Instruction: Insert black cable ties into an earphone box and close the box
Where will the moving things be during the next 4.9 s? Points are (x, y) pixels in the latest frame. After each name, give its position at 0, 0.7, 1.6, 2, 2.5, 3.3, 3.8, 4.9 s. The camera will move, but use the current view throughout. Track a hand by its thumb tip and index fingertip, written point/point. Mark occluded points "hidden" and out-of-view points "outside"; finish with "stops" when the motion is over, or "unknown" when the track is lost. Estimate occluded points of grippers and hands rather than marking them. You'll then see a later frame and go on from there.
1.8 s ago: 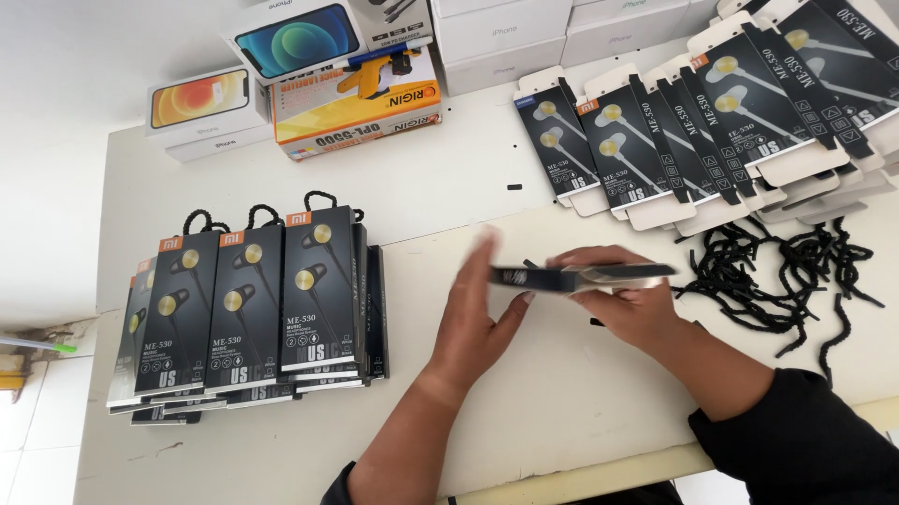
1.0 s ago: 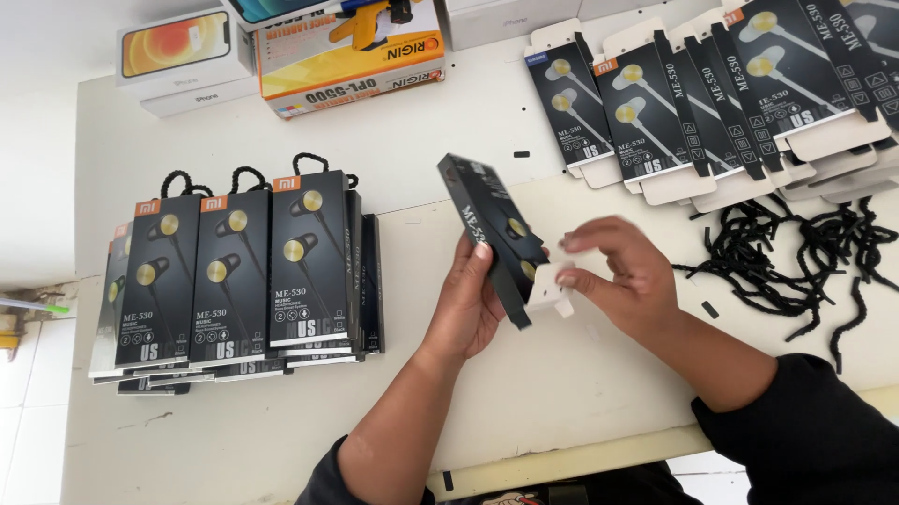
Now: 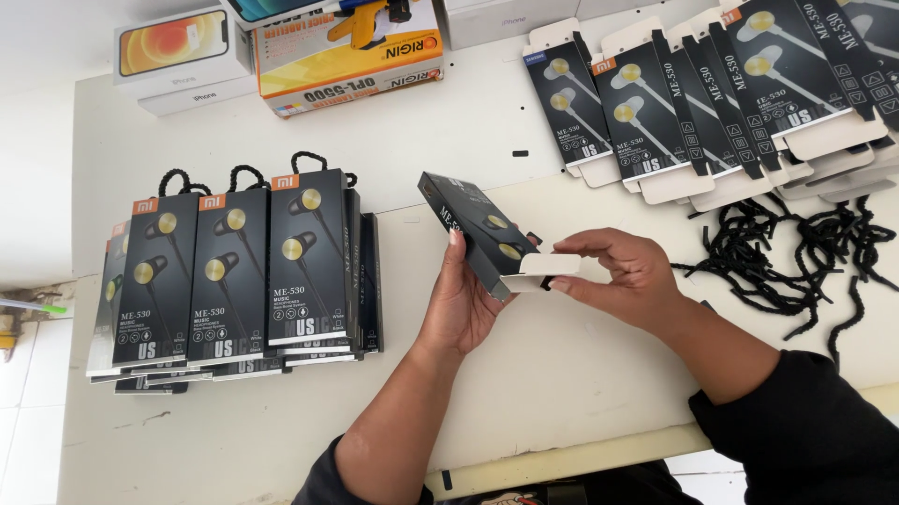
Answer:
black earphone box with orange Mi logo: (482, 236) (496, 244) (494, 231) (481, 234) (552, 246) (577, 271) (572, 234) (568, 235)
left hand: (454, 229)/(514, 223) (468, 236)/(526, 239) (526, 257)/(458, 212) (494, 238)/(444, 226) (520, 260)/(521, 225) (555, 301)/(533, 280) (579, 302)/(485, 204) (526, 281)/(519, 210)
right hand: (561, 285)/(562, 246) (565, 305)/(582, 264) (545, 299)/(543, 290) (545, 304)/(553, 242) (627, 271)/(704, 232) (615, 291)/(625, 265) (620, 262)/(657, 247) (636, 223)/(646, 188)

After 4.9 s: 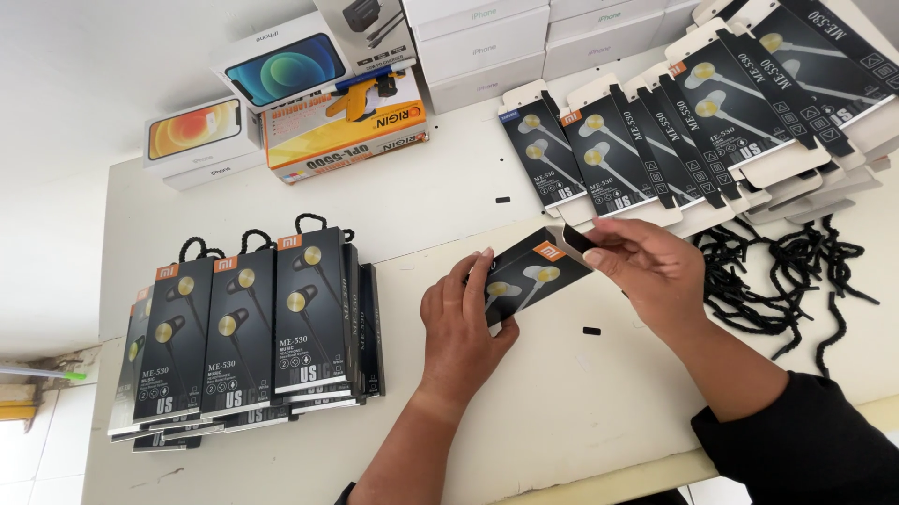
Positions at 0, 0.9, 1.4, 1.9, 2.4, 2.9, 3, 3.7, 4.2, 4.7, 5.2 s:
black earphone box with orange Mi logo: (534, 274) (530, 274) (526, 278) (519, 277) (476, 269) (464, 265) (465, 265) (459, 266) (464, 260) (486, 240) (492, 228)
left hand: (503, 319)/(487, 253) (501, 314)/(493, 254) (502, 316)/(493, 255) (491, 296)/(443, 247) (481, 283)/(453, 258) (479, 275)/(437, 259) (480, 272)/(439, 257) (450, 276)/(444, 261) (452, 279)/(454, 258) (506, 294)/(475, 267) (491, 304)/(444, 258)
right hand: (592, 258)/(597, 227) (573, 268)/(584, 249) (568, 278)/(578, 255) (562, 271)/(558, 232) (513, 328)/(502, 280) (519, 319)/(505, 289) (519, 318)/(506, 288) (521, 319)/(510, 301) (526, 320)/(513, 309) (528, 315)/(520, 309) (668, 318)/(659, 310)

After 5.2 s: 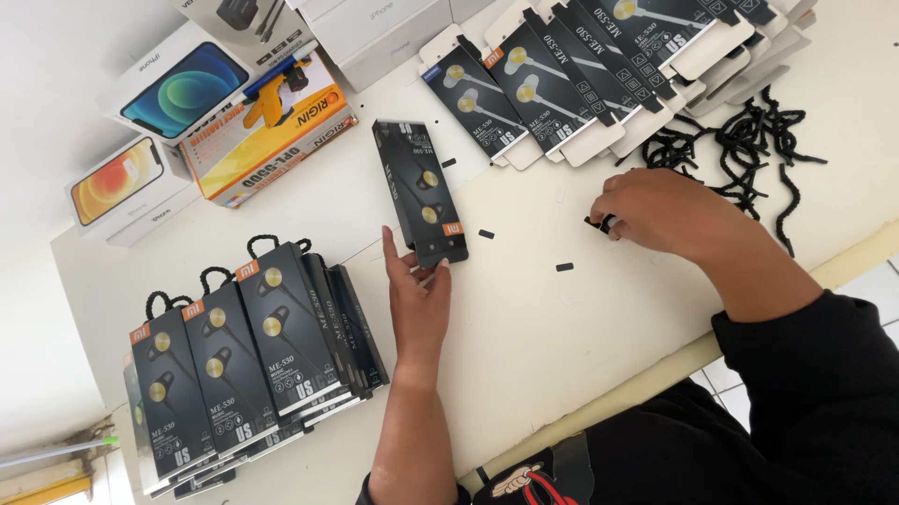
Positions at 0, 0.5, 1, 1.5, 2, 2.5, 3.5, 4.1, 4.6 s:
short black braided cord: (607, 222) (537, 231) (454, 243) (454, 238) (455, 243) (446, 250) (440, 246) (445, 250) (442, 255)
left hand: (441, 268)/(382, 235) (419, 259)/(388, 246) (432, 266)/(414, 247) (436, 269)/(421, 250) (427, 271)/(429, 247) (429, 266)/(400, 237) (412, 271)/(356, 245) (435, 273)/(381, 242) (437, 271)/(392, 240)
right hand: (618, 229)/(609, 224) (558, 211)/(550, 211) (460, 243)/(449, 234) (459, 244)/(451, 225) (460, 254)/(448, 233) (451, 263)/(447, 252) (449, 254)/(444, 246) (454, 253)/(448, 241) (454, 261)/(446, 251)

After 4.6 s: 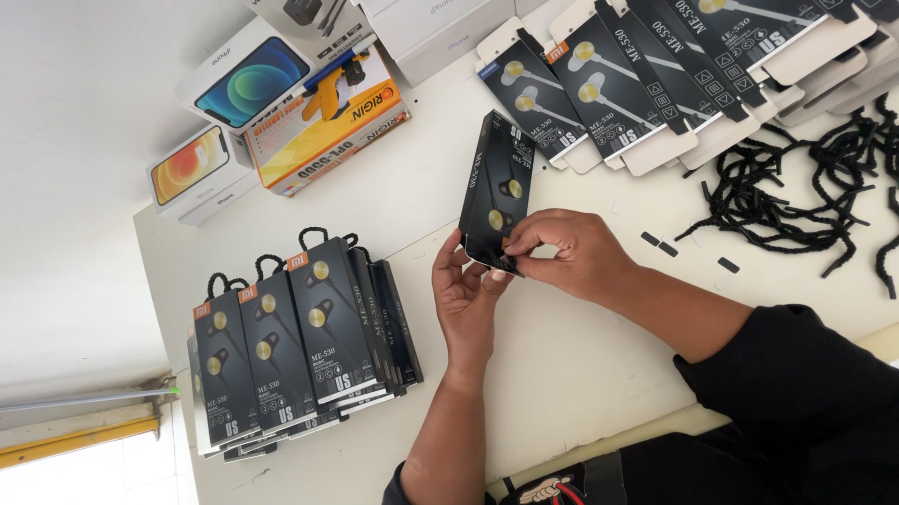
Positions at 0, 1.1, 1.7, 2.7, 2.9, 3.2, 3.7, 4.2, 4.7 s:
black earphone box with orange Mi logo: (497, 189) (494, 186) (484, 217) (494, 230) (496, 244) (492, 256) (499, 267) (511, 277) (513, 278)
short black braided cord: (506, 255) (486, 260) (494, 291) (533, 265) (545, 253) (554, 236) (493, 217) (517, 254) (505, 245)
left hand: (497, 271)/(453, 235) (493, 272)/(452, 239) (524, 279)/(463, 247) (514, 278)/(495, 246) (506, 282)/(514, 270) (510, 287)/(526, 277) (507, 296)/(470, 295) (500, 309)/(471, 296) (485, 307)/(471, 297)
right hand: (518, 263)/(511, 252) (518, 257)/(513, 237) (518, 277)/(493, 235) (541, 248)/(532, 231) (547, 229)/(549, 211) (567, 223)/(551, 206) (536, 284)/(522, 245) (541, 288)/(527, 280) (552, 288)/(541, 249)

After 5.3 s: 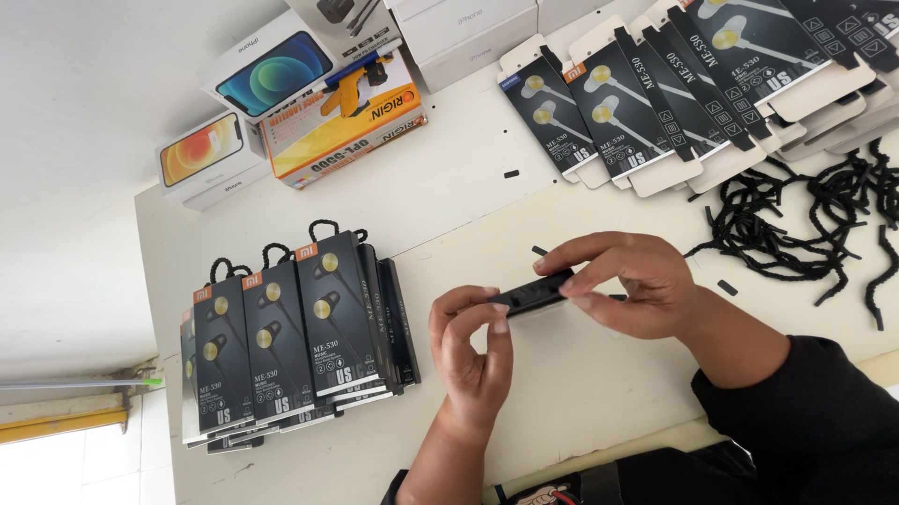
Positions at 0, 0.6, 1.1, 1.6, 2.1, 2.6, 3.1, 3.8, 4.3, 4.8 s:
black earphone box with orange Mi logo: (534, 293) (523, 240) (528, 271) (525, 261) (521, 262) (562, 256) (527, 256) (231, 337) (193, 339) (164, 367)
short black braided cord: (534, 289) (606, 200) (610, 220) (593, 192) (596, 191) (600, 177) (571, 175) (222, 236) (183, 262) (165, 264)
left hand: (494, 317)/(498, 312) (491, 299)/(381, 254) (499, 288)/(467, 254) (475, 279)/(447, 255) (477, 282)/(446, 258) (572, 328)/(570, 304) (566, 346)/(585, 308) (309, 363)/(320, 321) (270, 350)/(257, 313) (306, 358)/(269, 331)
right hand: (577, 292)/(571, 292) (575, 235)/(609, 221) (557, 246)/(553, 226) (609, 176)/(603, 181) (594, 196)/(586, 196) (581, 189)/(575, 164) (561, 199)/(585, 162) (275, 227)/(251, 212) (232, 252)/(202, 246) (206, 249)/(177, 209)

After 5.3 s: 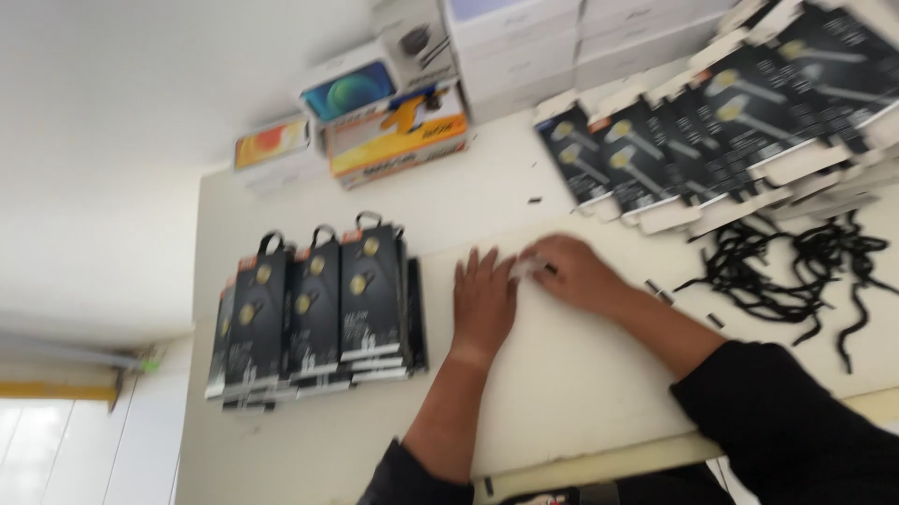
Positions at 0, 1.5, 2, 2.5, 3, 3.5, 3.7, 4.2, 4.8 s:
black earphone box with blue logo: (573, 154) (631, 168) (591, 199) (542, 239) (554, 244) (571, 241) (570, 239) (567, 233) (552, 230)
left hand: (515, 281)/(513, 259) (624, 211)/(580, 178) (570, 259)/(552, 217) (520, 284)/(517, 250) (579, 305)/(558, 254) (551, 300)/(550, 256) (558, 308)/(552, 250) (540, 304)/(532, 266) (547, 288)/(529, 243)
right hand: (531, 271)/(523, 254) (694, 226)/(694, 213) (635, 205)/(638, 189) (573, 265)/(594, 216) (567, 287)/(584, 227) (575, 269)/(615, 224) (571, 271)/(613, 223) (568, 273)/(603, 226) (600, 278)/(572, 250)

